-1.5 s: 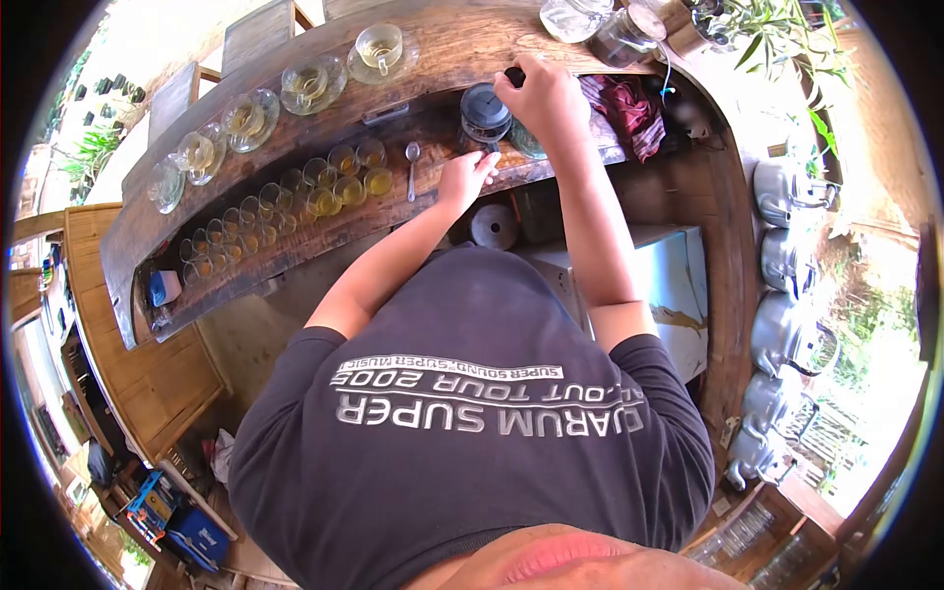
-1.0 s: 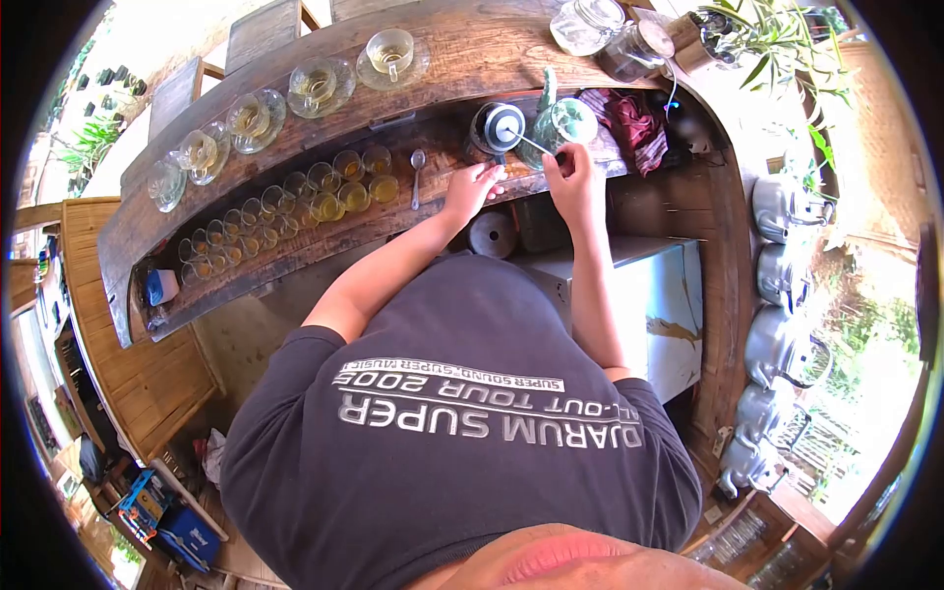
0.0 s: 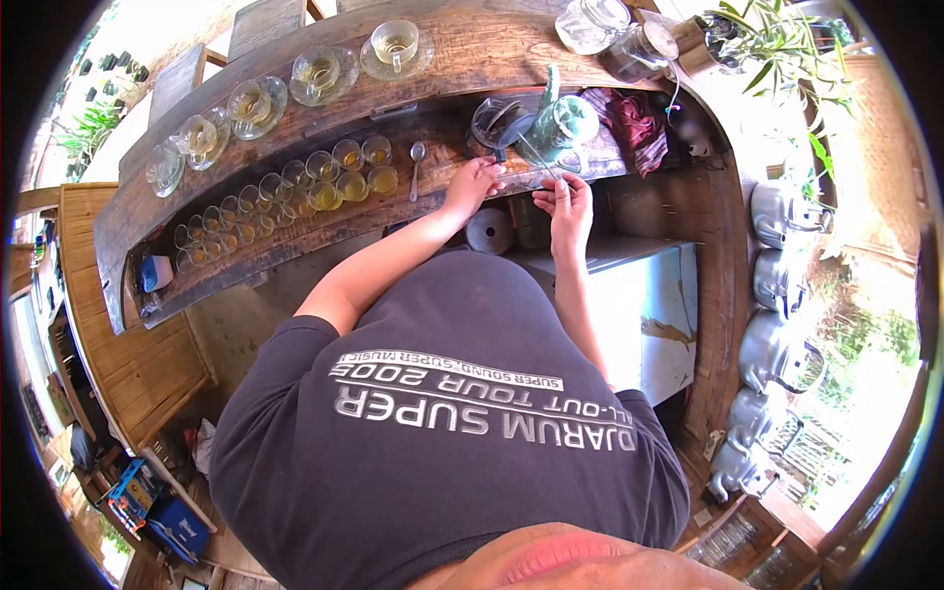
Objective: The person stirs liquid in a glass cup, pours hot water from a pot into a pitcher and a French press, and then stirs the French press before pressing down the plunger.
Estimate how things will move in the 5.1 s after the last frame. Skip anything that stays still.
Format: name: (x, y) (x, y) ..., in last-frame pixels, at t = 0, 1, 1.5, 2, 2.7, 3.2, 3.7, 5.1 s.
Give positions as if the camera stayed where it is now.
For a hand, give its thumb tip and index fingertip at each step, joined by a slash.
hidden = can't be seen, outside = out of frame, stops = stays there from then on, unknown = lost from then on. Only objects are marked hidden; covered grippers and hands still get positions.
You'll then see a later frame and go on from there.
French press plunger with black lid: (521, 136) (520, 133) (517, 133) (479, 117) (446, 120) (454, 122) (457, 126) (461, 170)
left hand: (498, 162)/(497, 159) (501, 168)/(496, 158) (501, 173)/(495, 158) (466, 192)/(469, 186) (446, 200)/(443, 188) (451, 185)/(455, 172) (452, 191)/(458, 181) (556, 392)/(557, 388)
right hand: (562, 177)/(562, 171) (566, 168)/(563, 166) (564, 170)/(561, 168) (521, 167)/(518, 166) (462, 163)/(463, 165) (456, 168)/(464, 172) (456, 184)/(468, 174) (552, 435)/(551, 429)

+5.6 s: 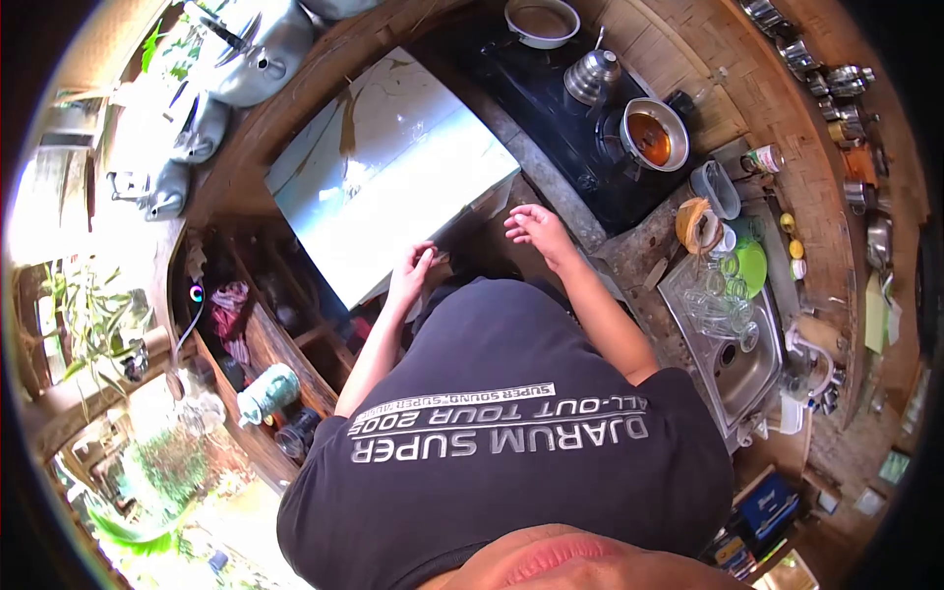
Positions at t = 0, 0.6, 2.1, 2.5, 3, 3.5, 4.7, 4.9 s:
saucepan with black handle: (541, 21) (541, 21) (513, 30) (449, 87) (366, 230) (318, 321) (303, 371) (300, 387)
left hand: (430, 247)/(433, 240) (468, 67)/(465, 62) (507, 100)/(499, 100) (480, 202)/(477, 193) (376, 407)/(378, 398) (308, 436)/(308, 431) (330, 460)/(328, 449) (333, 464)/(331, 452)
right hand: (517, 212)/(510, 210) (527, 77)/(518, 78) (500, 76)/(501, 84) (471, 150)/(479, 157) (413, 297)/(420, 297) (366, 361)/(371, 360) (351, 433)/(355, 432) (349, 454)/(353, 454)

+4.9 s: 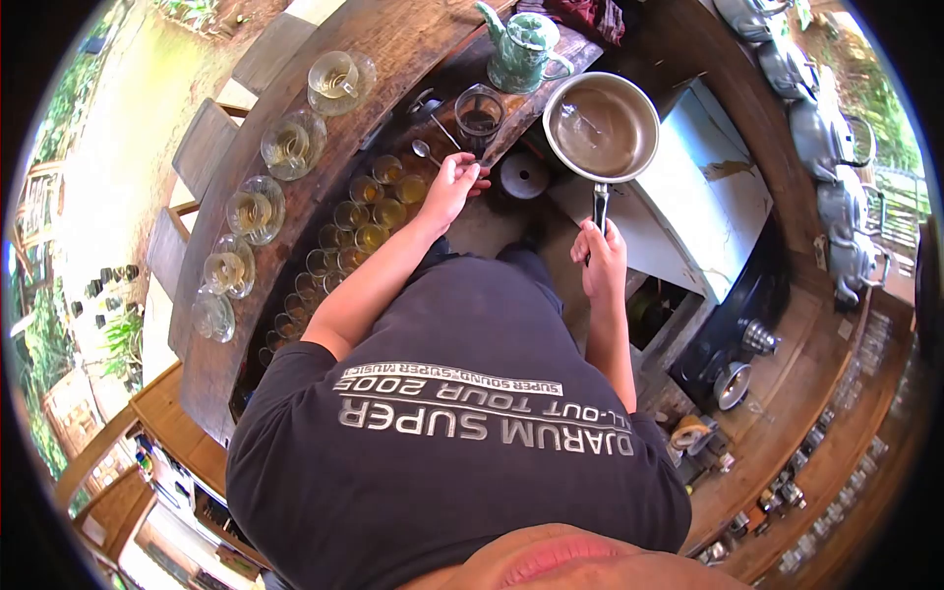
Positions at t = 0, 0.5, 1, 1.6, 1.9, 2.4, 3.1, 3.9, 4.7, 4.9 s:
saucepan with black handle: (600, 128) (585, 107) (563, 90) (554, 84) (553, 82) (557, 76) (560, 74) (555, 71) (547, 67) (548, 65)
right hand: (587, 219)/(585, 224) (566, 202)/(567, 207) (549, 189)/(550, 196) (543, 182)/(542, 192) (541, 181)/(541, 192) (545, 177)/(544, 191) (548, 177)/(546, 189) (545, 177)/(548, 183) stops

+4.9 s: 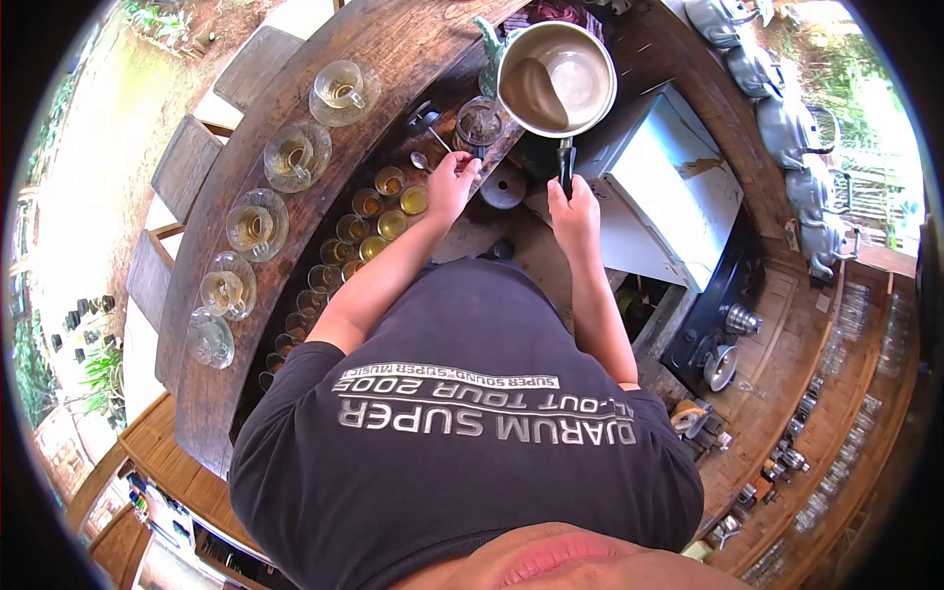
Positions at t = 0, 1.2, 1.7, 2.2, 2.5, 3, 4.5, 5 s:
glass French press beaker: (479, 125) (479, 126) (480, 125) (479, 124) (481, 121) (477, 105) stops
saucepan with black handle: (556, 80) (560, 67) (550, 85) (577, 58) (611, 86) (636, 104) (646, 42) (606, 13)
green mottled teapot lid: (525, 43) (525, 43) (525, 43) (525, 43) (525, 43) (525, 43) (542, 11) (493, 65)
left hand: (477, 157)/(473, 156) (474, 157)/(472, 156) (475, 156)/(473, 157) (477, 157)/(476, 155) (481, 151)/(482, 152) (488, 134)/(489, 136) (558, 8)/outside (498, 58)/(486, 51)
right hand: (552, 179)/(556, 185) (557, 177)/(563, 182) (549, 185)/(558, 193) (590, 162)/(584, 167) (607, 181)/(600, 185) (633, 183)/(628, 187) (648, 113)/(648, 123) (614, 90)/(624, 101)

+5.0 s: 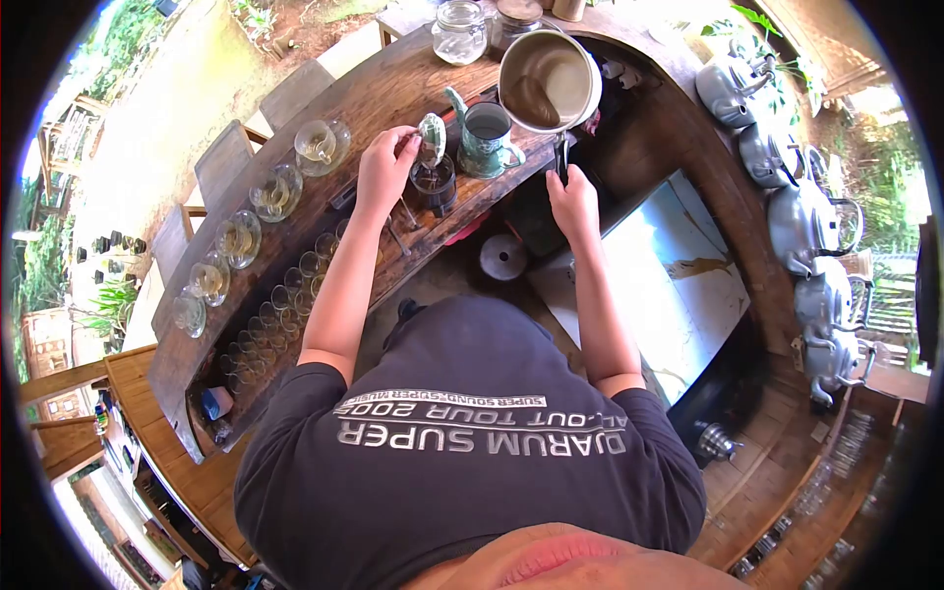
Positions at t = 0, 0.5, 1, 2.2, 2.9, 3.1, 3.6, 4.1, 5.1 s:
saucepan with black handle: (549, 83) (531, 77) (523, 37) (515, 75) (637, 113) (651, 156) (658, 196) (630, 180) (670, 325)
green mottled teapot lid: (431, 139) (403, 127) (397, 111) (384, 116) (478, 108) (492, 114) (489, 120) stops
left hand: (416, 135)/(412, 127) (385, 125)/(381, 119) (376, 111)/(372, 105) (365, 117)/(360, 108) (477, 102)/(475, 90) (496, 108)/(496, 97) (501, 114)/(500, 104) (541, 166)/(542, 152) (599, 366)/(612, 351)
right hand: (550, 169)/(563, 183) (537, 169)/(554, 178) (551, 146)/(569, 156) (535, 176)/(548, 183) (602, 203)/(604, 210) (616, 241)/(614, 245) (629, 273)/(625, 279) (619, 265)/(611, 267) (613, 365)/(609, 356)

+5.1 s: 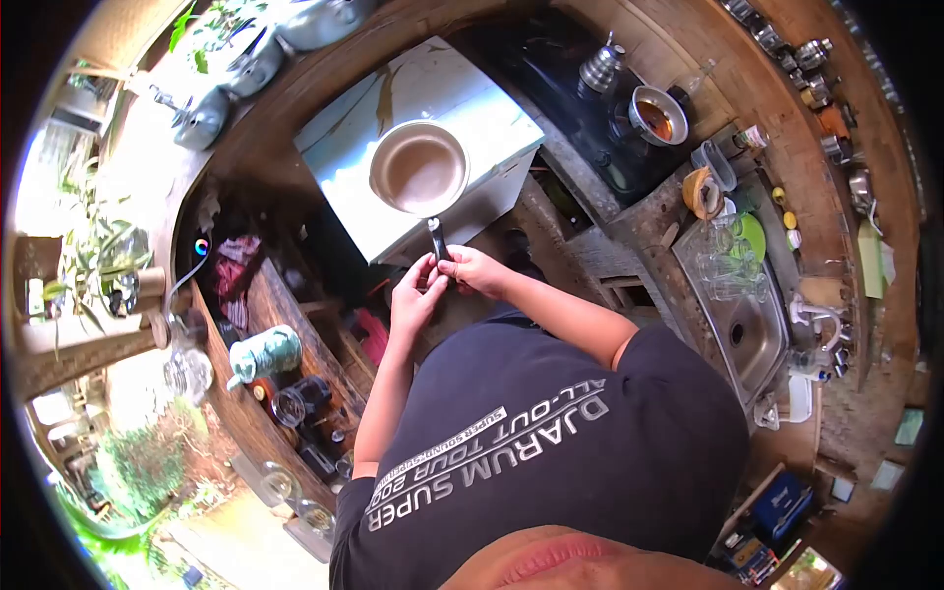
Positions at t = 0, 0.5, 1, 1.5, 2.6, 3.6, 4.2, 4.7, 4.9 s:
saucepan with black handle: (419, 168) (497, 65) (550, 16) (558, 20) (559, 23) (559, 23) (559, 23) hidden hidden
left hand: (443, 273)/(433, 251) (517, 141)/(501, 118) (533, 48)/(530, 35) (535, 29)/(538, 21) (537, 52)/(520, 37) (441, 235)/(424, 236) (395, 428)/(384, 429) (371, 448)/(362, 450) (378, 458)/(369, 460)
right hand: (438, 259)/(431, 262) (510, 121)/(503, 124) (532, 35)/(533, 42) (532, 27)/(531, 32) (530, 36)/(523, 44) (446, 131)/(441, 140) (367, 370)/(370, 374) (364, 429)/(357, 424) (357, 434)/(349, 422)

